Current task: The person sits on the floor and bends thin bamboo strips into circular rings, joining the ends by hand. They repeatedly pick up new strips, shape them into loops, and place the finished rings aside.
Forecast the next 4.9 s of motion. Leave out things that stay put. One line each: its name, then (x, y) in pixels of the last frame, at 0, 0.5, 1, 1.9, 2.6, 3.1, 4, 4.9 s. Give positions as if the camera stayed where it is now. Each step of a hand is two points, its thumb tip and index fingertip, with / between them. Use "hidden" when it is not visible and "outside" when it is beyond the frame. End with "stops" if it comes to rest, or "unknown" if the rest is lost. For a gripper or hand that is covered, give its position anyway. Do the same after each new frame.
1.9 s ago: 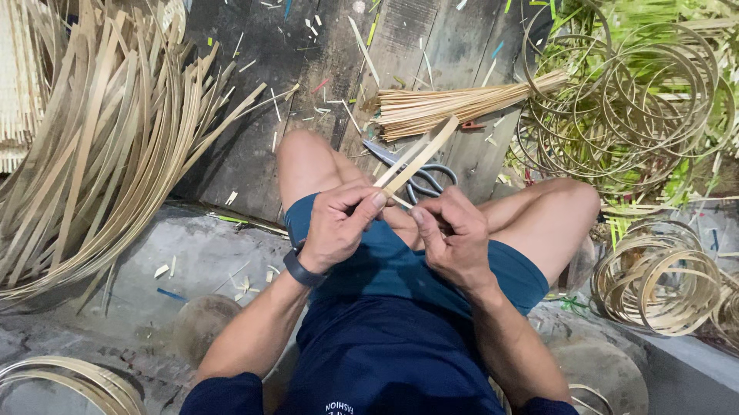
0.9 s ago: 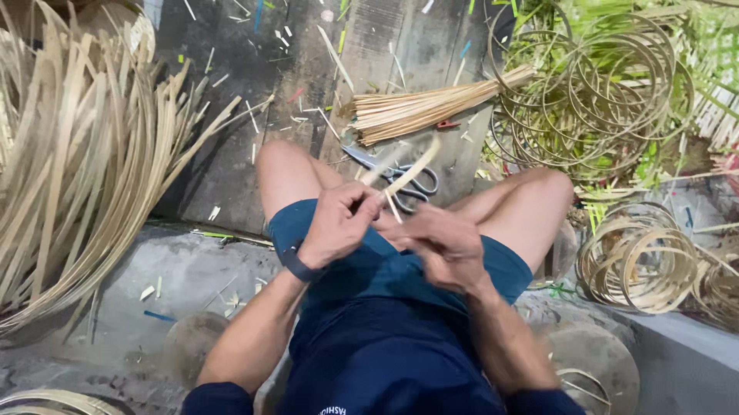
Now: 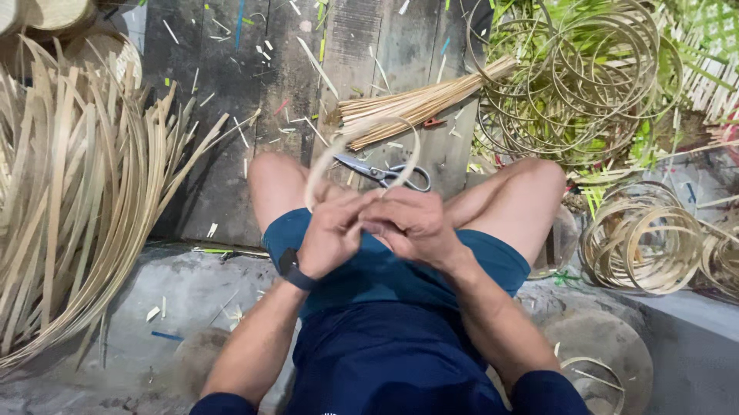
bamboo strip ring: (361, 165) (356, 168) (373, 242) (387, 255) (310, 233) (280, 233) (295, 249) (296, 248)
left hand: (366, 212)/(376, 195) (323, 198)/(313, 185) (324, 205)/(324, 200) (345, 195)/(349, 190) (348, 185)/(355, 185) (347, 191)/(356, 195) (342, 186)/(348, 195) (351, 188)/(363, 201)
right hand: (373, 227)/(373, 217) (335, 199)/(316, 193) (331, 197)/(326, 190) (359, 187)/(358, 179) (366, 188)/(365, 182) (364, 198)/(363, 198) (357, 211)/(359, 206) (371, 207)/(367, 207)

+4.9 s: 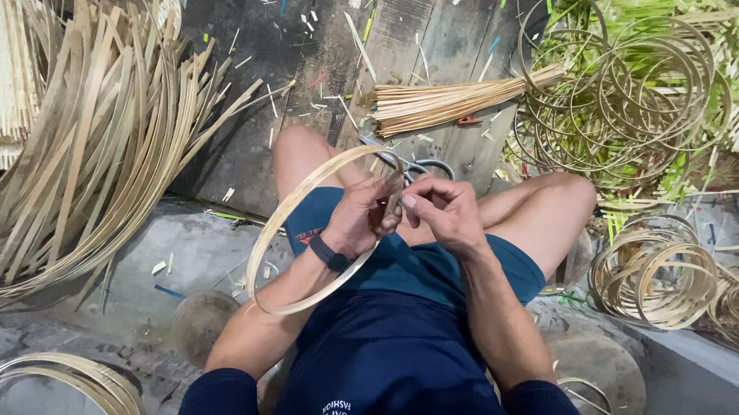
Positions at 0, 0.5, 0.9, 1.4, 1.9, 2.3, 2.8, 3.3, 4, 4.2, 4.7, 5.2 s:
bamboo strip ring: (324, 229) (332, 231) (316, 223) (323, 214) (324, 216) (327, 221) (366, 229) (412, 223) (430, 249) (421, 214) (411, 188) (415, 115)
left hand: (387, 177)/(396, 193) (389, 181)/(398, 195) (387, 174)/(401, 192) (395, 176)/(404, 199) (398, 175)/(402, 200) (398, 178)/(401, 201) (381, 170)/(384, 176) (389, 176)/(398, 183) (378, 142)/(394, 192) (373, 133)/(389, 160) (371, 113)/(359, 131) (327, 114)/(338, 144)
right hand: (407, 200)/(402, 199) (406, 204)/(407, 204) (409, 203)/(403, 199) (410, 203)/(407, 203) (409, 203)/(409, 202) (408, 204)/(408, 205) (435, 185)/(435, 178) (408, 186)/(408, 169) (394, 192)/(396, 184) (431, 160)/(437, 137) (475, 143)/(452, 157) (499, 151)/(473, 175)

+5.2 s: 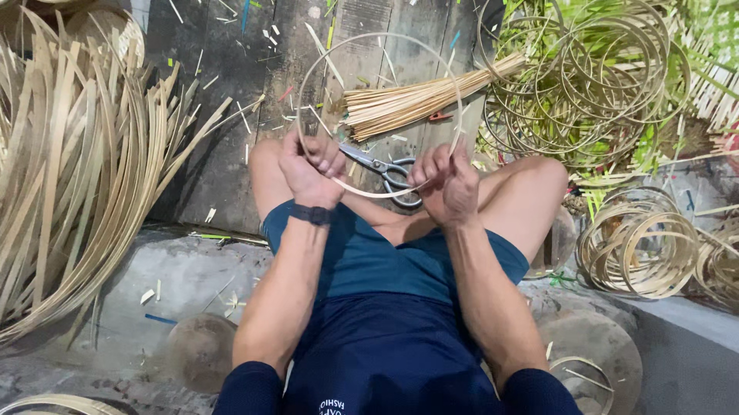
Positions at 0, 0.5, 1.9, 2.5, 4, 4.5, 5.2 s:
bamboo strip ring: (380, 115) (395, 126) hidden hidden hidden hidden hidden
flat bamboo strip: hidden hidden (179, 176) (143, 165) (382, 193) (386, 212) (382, 226)
left hand: (293, 124)/(307, 152) (306, 114)/(323, 141) (164, 211)/(162, 202) (142, 179)/(141, 170) (152, 178)/(157, 153) (167, 151)/(180, 132) (374, 185)/(374, 196)
right hand: (466, 141)/(444, 168) (486, 133)/(447, 133) (436, 172)/(427, 174) (412, 166)/(404, 167) (596, 124)/(561, 129) (610, 128)/(580, 132) (418, 207)/(380, 200)

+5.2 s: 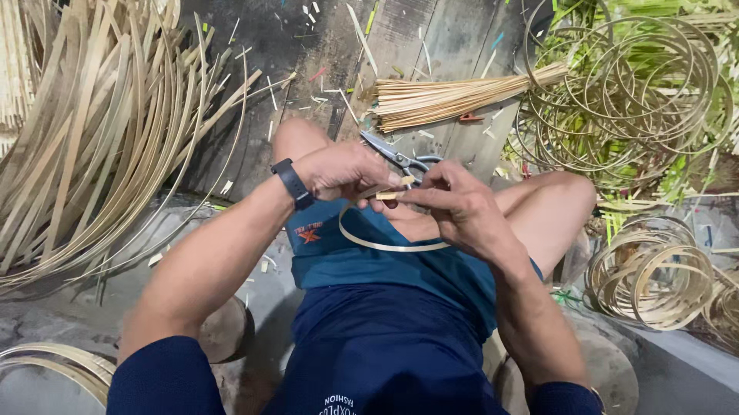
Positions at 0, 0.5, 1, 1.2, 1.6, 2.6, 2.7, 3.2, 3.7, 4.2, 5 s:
flat bamboo strip: (398, 221) (392, 221) (387, 236) (366, 206) (295, 136) (349, 103) (348, 107) (360, 123) (370, 131) (442, 189) (453, 208)
thin bamboo binding strip: hidden hidden hidden hidden hidden (352, 147) (351, 151) (349, 151) (321, 107) hidden hidden
left hand: (397, 179)/(394, 191) (394, 189)/(393, 199) (387, 238)/(390, 257) (327, 211)/(339, 224) (255, 180)/(270, 179) (335, 155)/(347, 153) (338, 157)/(348, 156) (354, 170)/(359, 166) (364, 172)/(365, 179) (419, 221)/(426, 229) (412, 234)/(414, 242)
right hand: (439, 207)/(403, 194) (424, 200)/(411, 191) (411, 259)/(393, 234) (432, 182)/(444, 169) (399, 113)/(401, 111) (361, 148)/(363, 143) (360, 154)/(361, 148) (343, 135)/(349, 135) (363, 159)/(363, 154) (383, 183)/(382, 186) (418, 185)/(415, 178)

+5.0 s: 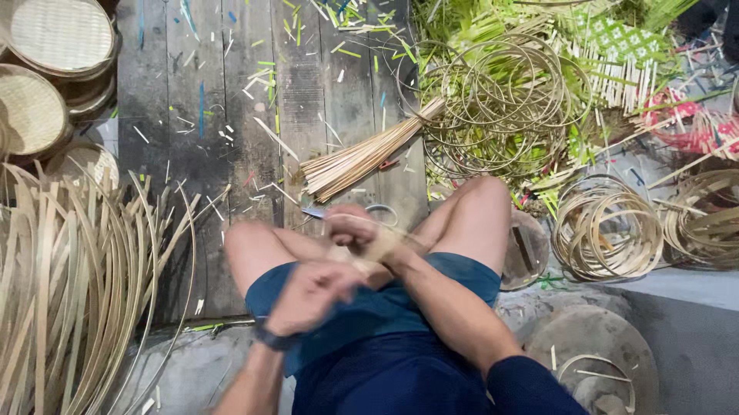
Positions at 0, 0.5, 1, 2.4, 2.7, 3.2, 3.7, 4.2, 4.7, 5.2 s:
flat bamboo strip: (372, 244) (318, 207) (375, 217) (284, 279) (292, 295) (313, 247) (328, 215) (268, 189) (285, 207) (355, 297)
thin bamboo binding strip: hidden (225, 275) hidden (305, 225) (257, 228) (181, 259) (335, 301) (325, 334) (314, 260) (326, 258)
left hand: (347, 280)/(354, 286) (329, 248)/(332, 249) (352, 252)/(361, 254) (301, 245)/(306, 242) (301, 236)/(308, 243) (251, 231)/(246, 227) (285, 241)/(288, 227) (272, 246)/(265, 236) (268, 243)/(267, 235) (299, 219)/(322, 254)
right hand: (332, 238)/(328, 233) (328, 261)/(328, 256) (329, 217)/(332, 227) (305, 240)/(305, 236) (307, 235)/(306, 229) (325, 221)/(322, 212) (295, 243)/(304, 250) (297, 324)/(317, 328) (345, 231)/(332, 215) (317, 257)/(310, 253)

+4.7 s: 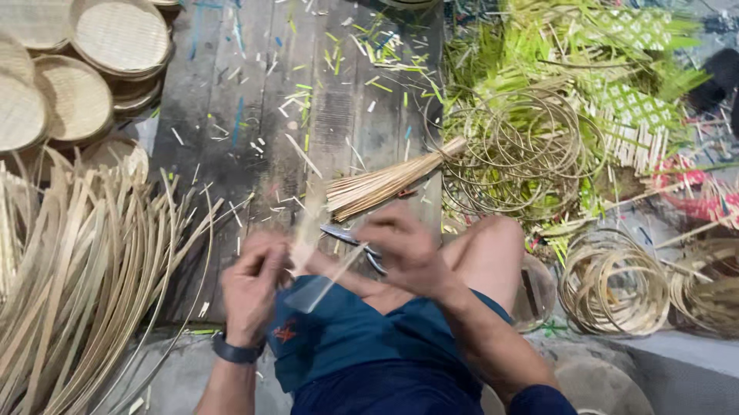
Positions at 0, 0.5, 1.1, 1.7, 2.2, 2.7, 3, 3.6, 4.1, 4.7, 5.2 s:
flat bamboo strip: (307, 225) (363, 321) (355, 236) (351, 212) (351, 199) hidden hidden hidden hidden hidden hidden
flat bamboo strip: hidden hidden hidden hidden hidden (214, 290) (262, 345) (422, 259) (301, 301) (266, 292) (270, 294)
left hand: (286, 257)/(286, 250) (317, 238)/(334, 275) (277, 231)/(288, 240) (273, 226)/(293, 240) (286, 231)/(299, 235) (219, 287)/(220, 282) (328, 303)/(328, 290) (230, 358)/(238, 345) (130, 317)/(137, 305) (279, 258)/(287, 270) (291, 257)/(302, 265)
right hand: (367, 252)/(357, 235) (332, 276)/(326, 271) (419, 199)/(404, 220) (424, 208)/(410, 229) (408, 221)/(401, 224) (431, 211)/(426, 210) (399, 193)/(393, 186) (527, 180)/(564, 162) (413, 184)/(411, 172) (304, 269)/(271, 276) (306, 271)/(277, 276)

